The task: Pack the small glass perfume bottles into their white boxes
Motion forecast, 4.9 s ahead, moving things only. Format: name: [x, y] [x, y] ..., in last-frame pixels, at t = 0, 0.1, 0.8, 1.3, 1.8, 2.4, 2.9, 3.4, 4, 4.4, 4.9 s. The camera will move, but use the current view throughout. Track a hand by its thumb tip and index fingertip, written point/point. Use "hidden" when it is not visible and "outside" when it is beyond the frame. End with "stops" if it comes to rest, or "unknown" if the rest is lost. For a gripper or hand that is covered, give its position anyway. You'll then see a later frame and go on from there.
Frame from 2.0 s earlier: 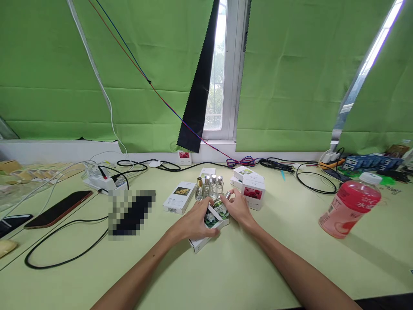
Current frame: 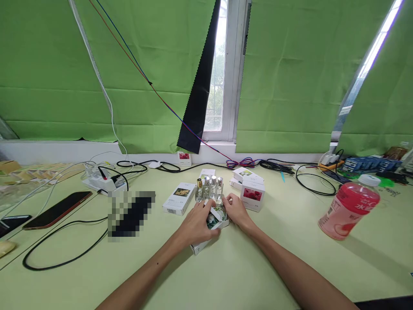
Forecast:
right hand: [223, 197]/[226, 203] [223, 198]/[226, 204] [225, 201]/[227, 206] [223, 204]/[226, 209] [222, 205]/[224, 209] [222, 205]/[224, 210] [221, 207]/[224, 212] [220, 209]/[223, 214] [216, 210]/[220, 213] [216, 208]/[220, 214] [216, 202]/[220, 214]

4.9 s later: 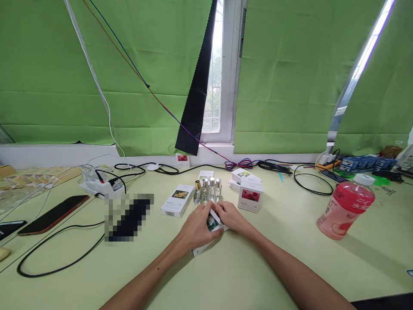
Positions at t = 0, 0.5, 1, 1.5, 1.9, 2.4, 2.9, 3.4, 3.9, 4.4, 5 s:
white perfume box with green floral picture: [212, 228] [212, 228] [212, 228] [212, 228] [212, 227] [213, 222] [214, 219] [216, 219] [217, 217] stops
left hand: [220, 228]/[218, 213] [221, 228]/[218, 212] [221, 228]/[218, 210] [221, 229]/[218, 210] [221, 227]/[217, 210] [222, 222]/[216, 206] [223, 218]/[214, 201] [224, 222]/[212, 199] [224, 219]/[212, 196] [208, 203]/[210, 198] [215, 207]/[212, 193]
right hand: [214, 204]/[219, 216] [214, 202]/[217, 215] [212, 200]/[218, 216] [212, 200]/[219, 216] [213, 197]/[219, 216] [222, 188]/[223, 202] [217, 192]/[220, 198] [220, 199]/[220, 194] [223, 196]/[224, 192] [224, 191]/[220, 192] [219, 192]/[217, 192]

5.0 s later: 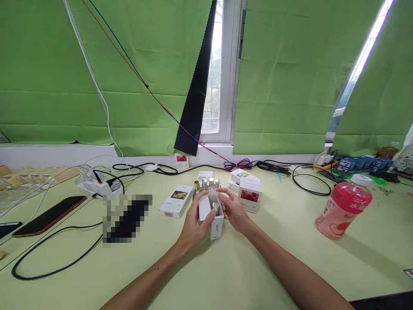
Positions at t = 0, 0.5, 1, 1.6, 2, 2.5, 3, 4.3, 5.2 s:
right hand: [218, 193]/[216, 192] [214, 198]/[215, 194] [214, 199]/[216, 194] [215, 199]/[216, 194] [214, 199]/[217, 195] [214, 203]/[216, 195] [213, 205]/[215, 194] [215, 198]/[213, 194] [217, 193]/[218, 198]

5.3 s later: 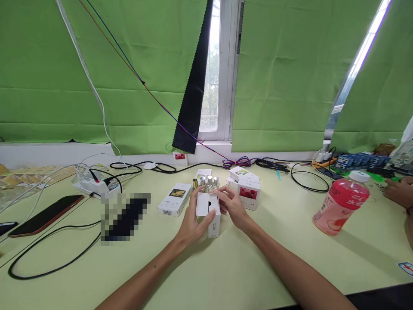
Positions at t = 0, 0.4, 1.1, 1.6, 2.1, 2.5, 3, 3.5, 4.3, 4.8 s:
left hand: [214, 208]/[204, 187] [213, 207]/[204, 184] [213, 206]/[213, 187] [209, 204]/[218, 193] [206, 203]/[218, 195] [213, 211]/[219, 195] [214, 208]/[219, 195] stops

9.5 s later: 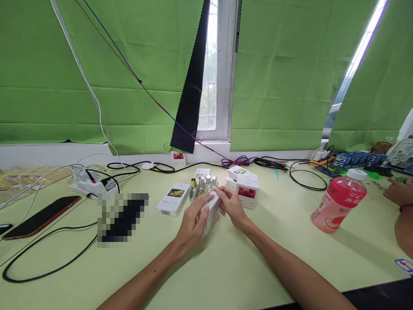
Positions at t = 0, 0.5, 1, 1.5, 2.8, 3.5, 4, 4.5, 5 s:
white perfume box with green floral picture: [210, 213] [210, 212] [210, 212] [210, 213] [209, 212] [211, 214] [218, 212] stops
left hand: [208, 206]/[216, 196] [208, 206]/[216, 196] [207, 206]/[219, 198] [207, 205]/[218, 201] [214, 210]/[220, 198] [217, 216]/[219, 197] [221, 225]/[219, 195] [219, 228]/[219, 195] [223, 229]/[220, 195]
right hand: [215, 188]/[213, 195] [215, 188]/[212, 194] [214, 188]/[213, 195] [214, 190]/[214, 194] [216, 188]/[211, 194] [219, 188]/[214, 194] [239, 175]/[237, 175] [239, 174]/[242, 176] [236, 175]/[244, 178]

